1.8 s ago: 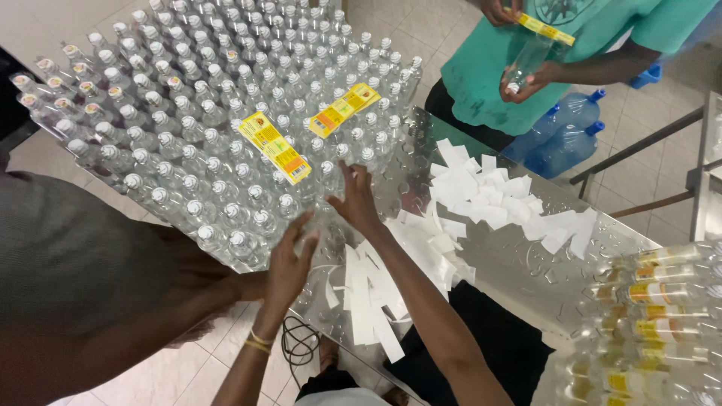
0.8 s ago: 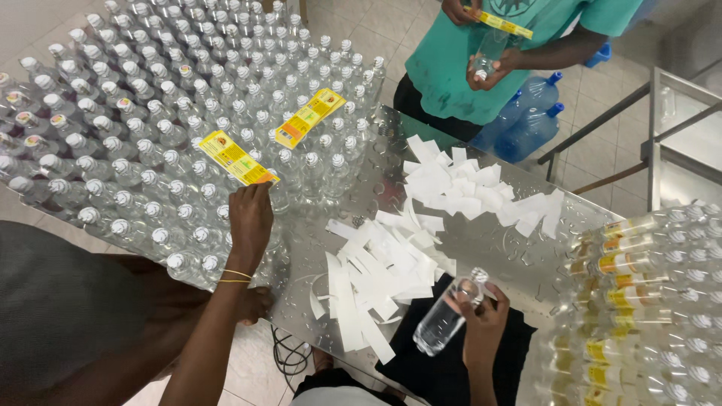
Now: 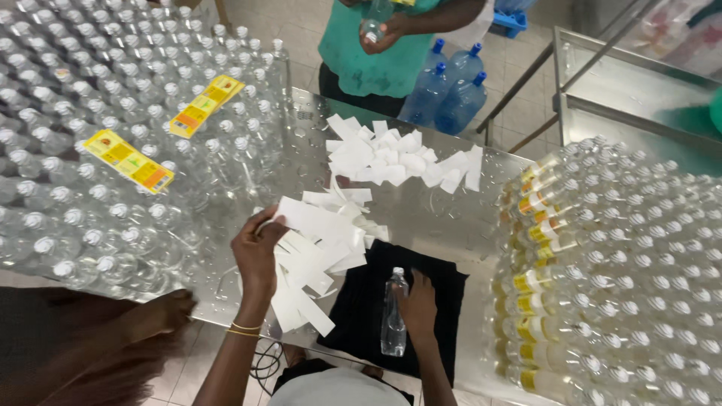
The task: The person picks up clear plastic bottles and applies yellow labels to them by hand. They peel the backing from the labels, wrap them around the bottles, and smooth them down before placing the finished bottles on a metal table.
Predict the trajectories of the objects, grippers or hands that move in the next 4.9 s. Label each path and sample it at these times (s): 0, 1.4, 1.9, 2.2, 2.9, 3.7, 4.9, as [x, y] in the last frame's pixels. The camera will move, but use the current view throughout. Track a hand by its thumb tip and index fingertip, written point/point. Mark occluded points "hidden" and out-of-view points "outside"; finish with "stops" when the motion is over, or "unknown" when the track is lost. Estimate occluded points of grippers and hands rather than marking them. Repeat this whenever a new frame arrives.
yellow bottle label: [316, 220] [430, 297] [422, 297] [425, 298] [412, 315] [427, 296] [399, 294]
white label backing strip: [316, 220] [419, 296] [413, 296] [417, 296] [403, 313] [411, 297] hidden
left hand: [282, 220]/[274, 208] [408, 288]/[416, 273] [406, 292]/[414, 275] [404, 292]/[411, 277] [400, 286]/[406, 269] [413, 302]/[417, 289] [379, 290]/[394, 293]
right hand: [394, 284]/[409, 271] [425, 281]/[424, 275] [421, 283]/[418, 277] [424, 281]/[424, 278] [427, 286]/[419, 279] [420, 295]/[411, 295] [420, 323]/[411, 320]

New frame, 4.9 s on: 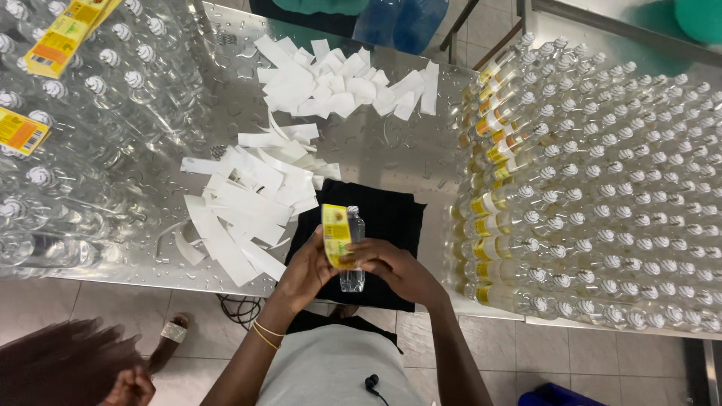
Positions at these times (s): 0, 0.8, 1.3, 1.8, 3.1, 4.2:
clear plastic bottle: [353, 250] [351, 248] [406, 248] [346, 243] stops
yellow bottle label: [336, 236] [326, 248] [317, 237] [304, 233] [352, 264] [348, 267]
left hand: [323, 232]/[342, 233] [320, 248]/[316, 248] [299, 240]/[295, 236] [285, 233]/[283, 230] [344, 265]/[322, 249] [339, 265]/[324, 266]
right hand: [365, 261]/[356, 259] [354, 278]/[359, 259] [427, 270]/[435, 254] [324, 284]/[328, 262] [369, 266]/[371, 264] [365, 268]/[370, 266]

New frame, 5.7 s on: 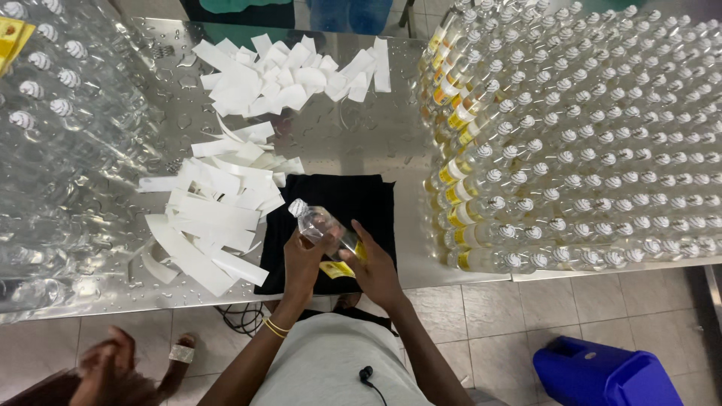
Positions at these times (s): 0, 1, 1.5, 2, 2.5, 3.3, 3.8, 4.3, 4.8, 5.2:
clear plastic bottle: [328, 232] [388, 205] [407, 191] [453, 138] hidden hidden hidden hidden hidden hidden
yellow bottle label: [344, 262] [350, 203] [389, 199] [446, 144] hidden hidden hidden hidden hidden hidden
clear plastic bottle: hidden hidden hidden hidden hidden [51, 225] [204, 216] [326, 244] [320, 254] [320, 254]
yellow bottle label: hidden hidden hidden hidden outside outside outside [53, 161] [298, 196] [299, 223]
white label backing strip: hidden hidden hidden hidden hidden hidden hidden [53, 161] [301, 194] [301, 221]
left hand: [335, 232]/[324, 223] [379, 249]/[355, 213] [395, 203]/[385, 181] [324, 292]/[287, 269] [245, 247]/[259, 221] [17, 195]/outside outside [28, 186]/outside [272, 208]/[266, 189] [284, 208]/[285, 198]
right hand: [339, 255]/[355, 221] [390, 201]/[404, 185] [418, 202]/[407, 172] [458, 141]/[447, 124] [319, 244]/[297, 218] [45, 243]/[37, 198] [208, 212]/[231, 178] [312, 225]/[335, 205] [288, 204]/[284, 176] [291, 218]/[292, 197]

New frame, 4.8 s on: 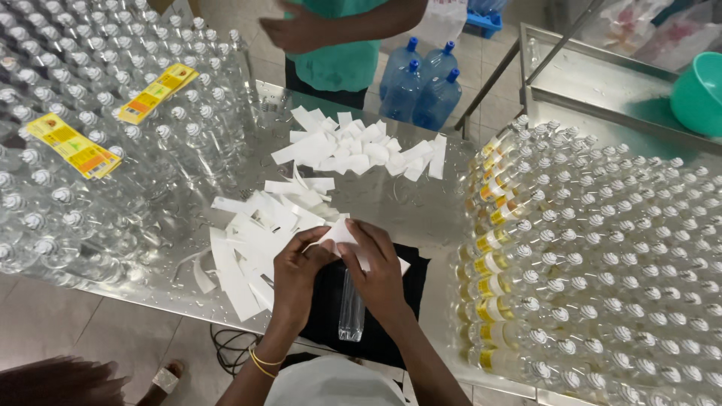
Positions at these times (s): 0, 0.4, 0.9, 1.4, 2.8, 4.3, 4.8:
clear plastic bottle: [352, 302] [352, 302] [352, 302] [353, 293] [359, 293] [369, 294] [369, 294]
yellow bottle label: [355, 240] [347, 265] [347, 282] [306, 250] [284, 264] [309, 303] [345, 256]
white label backing strip: [355, 240] [347, 265] [346, 280] [304, 248] [282, 261] [301, 273] [250, 252]
left hand: [327, 246]/[326, 229] [335, 250]/[338, 242] [341, 260]/[347, 253] [277, 245]/[278, 235] [259, 257]/[259, 248] [295, 269]/[307, 276] [216, 239]/[225, 241]
right hand: [343, 246]/[349, 221] [339, 260]/[345, 243] [352, 256]/[350, 260] [360, 284]/[361, 275] [370, 313]/[383, 294] [321, 278]/[316, 278] [384, 265]/[383, 260]

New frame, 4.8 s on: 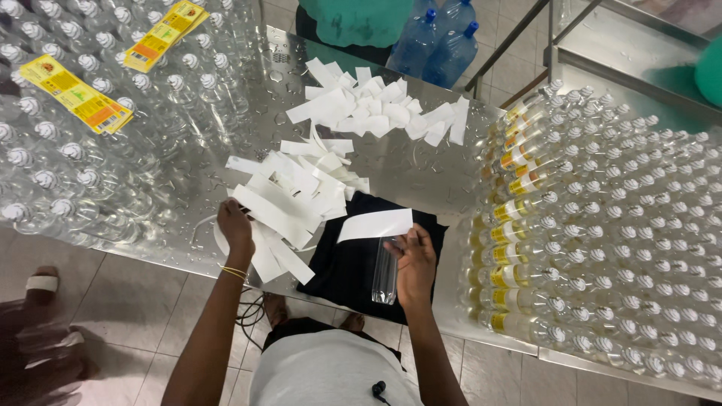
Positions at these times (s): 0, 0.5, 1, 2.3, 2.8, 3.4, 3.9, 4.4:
clear plastic bottle: [386, 265] [386, 265] [386, 265] [386, 265] [386, 265] [386, 265] [393, 248] [382, 248]
yellow bottle label: [376, 224] [353, 247] [391, 254] [387, 281] [387, 281] [388, 282] [404, 271] [400, 272]
white label backing strip: [271, 215] [291, 211] [291, 211] [291, 211] [291, 211] [291, 211] hidden hidden
left hand: [234, 201]/[241, 203] [339, 232]/[354, 236] [372, 253]/[367, 255] [373, 275]/[363, 282] [372, 277]/[362, 283] [378, 278]/[368, 282] [380, 263]/[366, 248] [395, 249]/[371, 231]
right hand: [413, 234]/[411, 228] [375, 281]/[359, 276] [441, 296]/[442, 311] [403, 288]/[400, 292] [403, 288]/[399, 292] [397, 289]/[402, 286] [396, 290]/[430, 269] [388, 279]/[416, 248]

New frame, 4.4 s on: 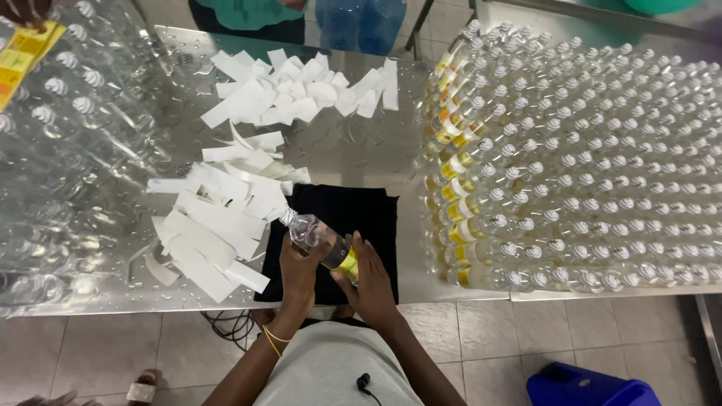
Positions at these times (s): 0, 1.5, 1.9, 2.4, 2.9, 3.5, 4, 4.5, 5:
clear plastic bottle: [320, 240] [408, 177] [456, 142] hidden hidden hidden hidden hidden hidden
yellow bottle label: [344, 261] [395, 187] [448, 147] hidden hidden hidden hidden hidden hidden
clear plastic bottle: hidden hidden hidden hidden outside [50, 253] [273, 240] [301, 247] [375, 245]
yellow bottle label: hidden hidden hidden outside outside outside outside outside [138, 198]
left hand: [334, 238]/[308, 225] [387, 217]/[362, 179] [314, 274]/[291, 250] [237, 260]/[242, 245] [31, 300]/[64, 255] outside outside outside [100, 234]/[92, 232]
right hand: [331, 271]/[353, 232] [415, 179]/[416, 155] [454, 139]/[457, 120] [387, 151]/[388, 132] [47, 236]/[42, 218] [52, 265]/[46, 232] [288, 212]/[308, 192] [291, 243]/[325, 202] [391, 244]/[393, 231]

